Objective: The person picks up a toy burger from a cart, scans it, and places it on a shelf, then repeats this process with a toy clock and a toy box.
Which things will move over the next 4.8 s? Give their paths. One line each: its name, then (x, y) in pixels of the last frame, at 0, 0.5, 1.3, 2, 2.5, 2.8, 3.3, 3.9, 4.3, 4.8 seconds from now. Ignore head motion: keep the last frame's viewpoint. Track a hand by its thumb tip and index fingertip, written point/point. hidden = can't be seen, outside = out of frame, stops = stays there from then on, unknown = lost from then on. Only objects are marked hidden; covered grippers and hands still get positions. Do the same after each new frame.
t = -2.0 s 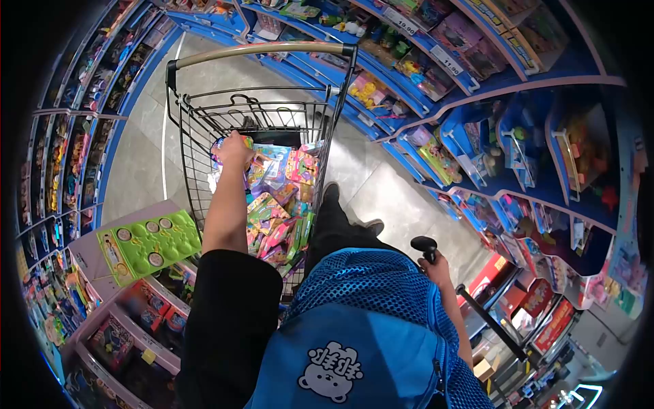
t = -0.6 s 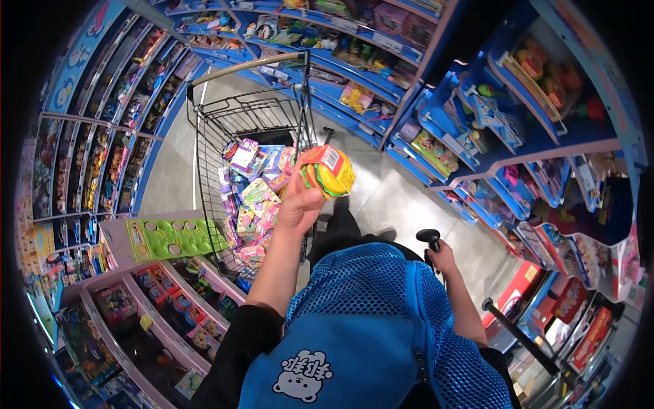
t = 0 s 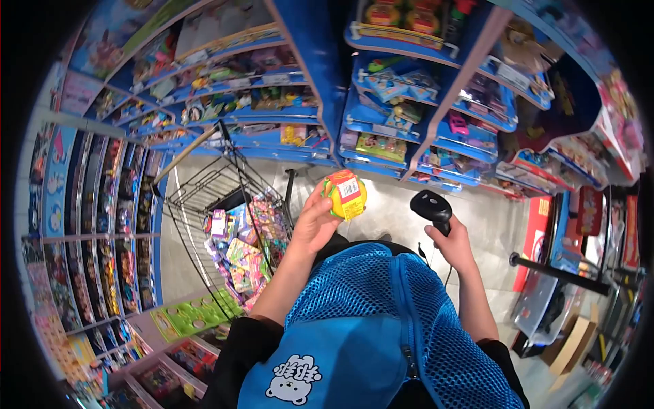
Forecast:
yellow toy burger: (344, 195) (379, 195) (373, 183) (383, 192) (390, 200) (393, 200) (395, 200) (398, 200) (387, 198) (378, 192)
black handheld barcode scanner: (432, 209) (426, 225) (413, 213) (424, 230) (427, 235) (430, 235) (433, 232) (434, 229) (432, 234) (427, 235)
left hand: (330, 199)/(340, 173) (373, 201)/(375, 174) (373, 194)/(367, 159) (385, 209)/(380, 168) (390, 212)/(386, 176) (392, 211)/(389, 176) unknown
right hand: (429, 229)/(433, 216) (422, 248)/(428, 225) (411, 235)/(417, 214) (422, 254)/(428, 233) (424, 258)/(431, 237) (427, 257)/(433, 237) (430, 253)/(437, 232) (429, 252)/(437, 233) (427, 255)/(434, 236) (423, 256)/(430, 236)

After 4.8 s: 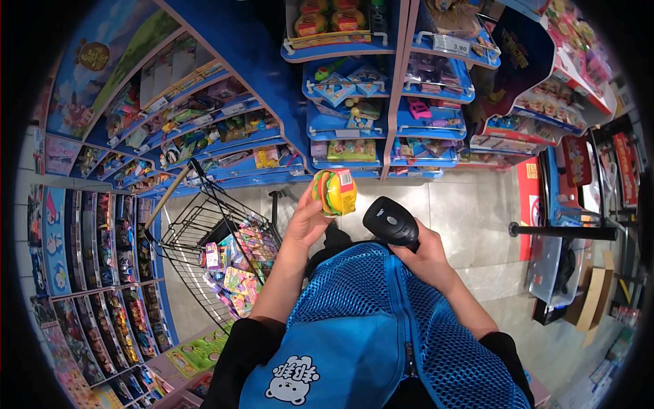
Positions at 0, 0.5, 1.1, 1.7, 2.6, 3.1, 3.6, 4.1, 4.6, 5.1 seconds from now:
yellow toy burger: (334, 192) (328, 184) (328, 137) (305, 62) (317, 1) (315, 5) (316, 7) (315, 7) (314, 6) (309, 5)
black handheld barcode scanner: (391, 223) (392, 221) (412, 216) (430, 252) (420, 244) (415, 230) (415, 236) (414, 236) (417, 237) (423, 241)
left hand: (320, 201)/(329, 172) (322, 192)/(324, 163) (327, 136)/(326, 125) (319, 65)/(295, 47) (331, 5)/outside outside (311, 5)/outside (318, 1)/outside (316, 2)/outside (283, 49)/(278, 27)
right hand: (392, 244)/(395, 223) (393, 241)/(396, 223) (413, 233)/(418, 223) (427, 264)/(432, 263) (413, 254)/(417, 255) (409, 240)/(413, 241) (408, 246)/(413, 247) (408, 247)/(414, 247) (410, 247)/(415, 248) (417, 252)/(422, 253)

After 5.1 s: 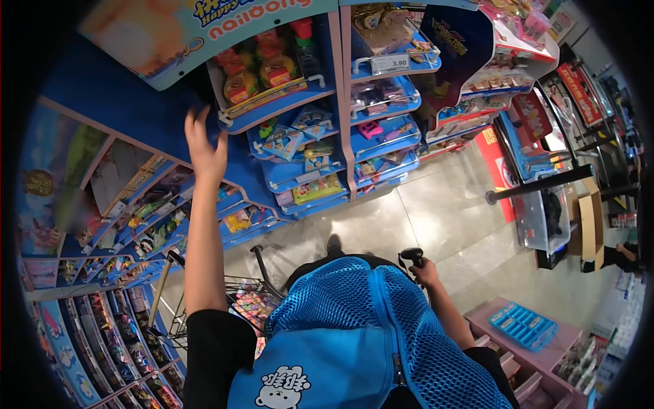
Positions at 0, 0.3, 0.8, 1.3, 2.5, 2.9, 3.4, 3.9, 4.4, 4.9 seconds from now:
black handheld barcode scanner: (413, 256) (415, 255) (393, 248) (370, 269) (338, 300) (347, 295) (350, 294) (349, 295) (352, 299) (344, 302)
black wire shopping cart: (233, 305) (233, 305) (239, 341) (240, 348) (237, 355) (235, 355) (235, 355) (227, 349) (221, 347) (221, 346)
left hand: (221, 128)/(208, 106) (225, 239)/(208, 227) (282, 345)/(267, 345) (303, 354)/(282, 351) (301, 355)/(279, 352) (300, 357)/(274, 356) (295, 361)/(272, 361) (286, 368)/(271, 375) (274, 376)/(278, 375) (274, 375)/(279, 373)
right hand: (411, 268)/(416, 267) (415, 267)/(420, 265) (399, 258)/(402, 254) (379, 279)/(382, 273) (348, 311)/(351, 300) (356, 305)/(359, 296) (358, 303)/(362, 295) (358, 304)/(362, 296) (361, 309)/(364, 301) (352, 312)/(356, 303)

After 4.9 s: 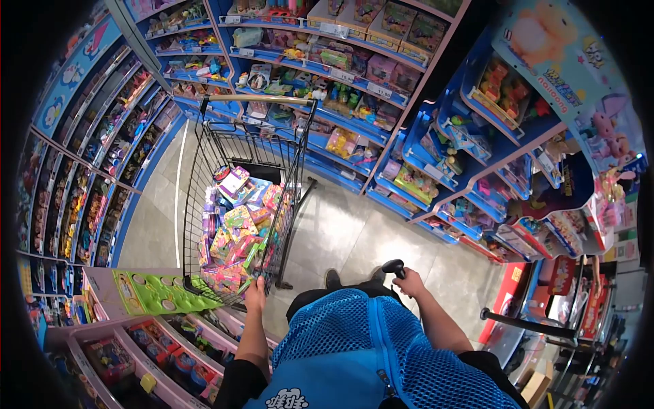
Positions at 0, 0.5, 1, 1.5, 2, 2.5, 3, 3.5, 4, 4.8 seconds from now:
black handheld barcode scanner: (393, 268) (398, 265) (416, 232) (414, 218) (395, 214) (397, 208) (407, 211) (403, 210) (391, 202) (392, 211)
black wire shopping cart: (245, 204) (247, 200) (252, 190) (250, 188) (247, 190) (248, 195) (257, 202) (246, 208) (233, 207) (236, 192)
left hand: (261, 277)/(258, 282) (272, 244)/(264, 235) (282, 208)/(277, 210) (278, 207)/(280, 217) (279, 205)/(284, 218) (283, 209)/(287, 220) (296, 212)/(296, 221) (297, 206)/(297, 217) (277, 194)/(280, 205) (276, 233)/(263, 223)
right hand: (394, 281)/(400, 277) (398, 277)/(404, 275) (416, 243)/(420, 242) (416, 230)/(420, 228) (397, 225)/(403, 222) (400, 220)/(405, 216) (411, 222)/(414, 220) (407, 220)/(411, 213) (396, 213)/(399, 206) (396, 223)/(401, 218)

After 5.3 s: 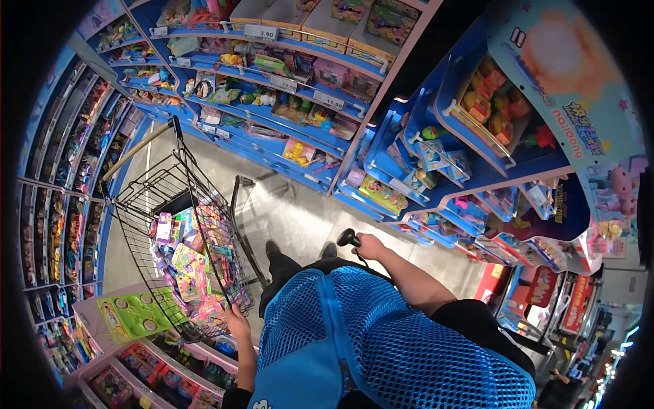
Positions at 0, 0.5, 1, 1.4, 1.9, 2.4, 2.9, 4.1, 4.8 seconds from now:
black handheld barcode scanner: (347, 238) (360, 239) (361, 243) (366, 242) (353, 236) (345, 237) (347, 236) (297, 229) (293, 235)
black wire shopping cart: (184, 235) (184, 234) (182, 235) (174, 238) (164, 249) (162, 247) (161, 246) (143, 229) (140, 227)
left hand: (233, 305)/(232, 305) (229, 293)/(239, 305) (225, 284)/(235, 294) (220, 275)/(227, 275) (237, 295)/(223, 294) (230, 296)/(224, 292) (226, 294)/(220, 289) (206, 261)/(197, 256) (202, 246)/(192, 242)
right hand: (353, 252)/(358, 244) (362, 253)/(368, 248) (363, 256)/(369, 250) (369, 255)/(374, 250) (360, 246)/(363, 240) (350, 249)/(356, 240) (353, 248)/(359, 238) (302, 242)/(309, 233) (295, 246)/(302, 238)

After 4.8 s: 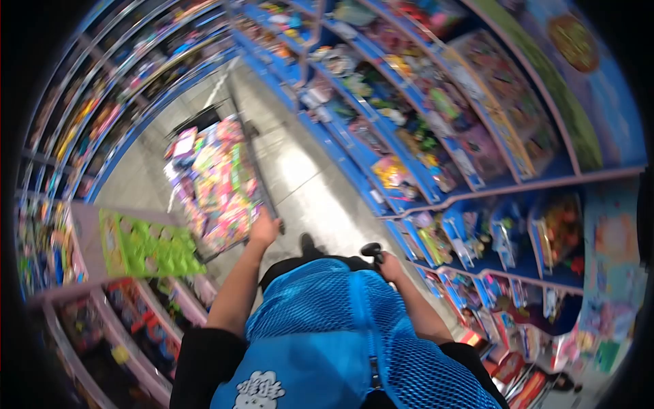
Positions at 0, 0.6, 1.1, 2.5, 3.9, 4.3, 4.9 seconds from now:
black handheld barcode scanner: (372, 252) (368, 240) (374, 230) (415, 221) (395, 216) stops
black wire shopping cart: (209, 164) (201, 164) (209, 159) (238, 143) (239, 128) stops
left hand: (277, 220)/(264, 211) (288, 219)/(266, 200) (292, 210)/(277, 191) (297, 198)/(294, 200) (276, 191)/(270, 175) (276, 189)/(273, 184) (266, 175)/(261, 169)
right hand: (372, 262)/(378, 257) (369, 252)/(376, 245) (375, 244)/(382, 237) (417, 234)/(421, 227) (396, 227)/(402, 222) stops

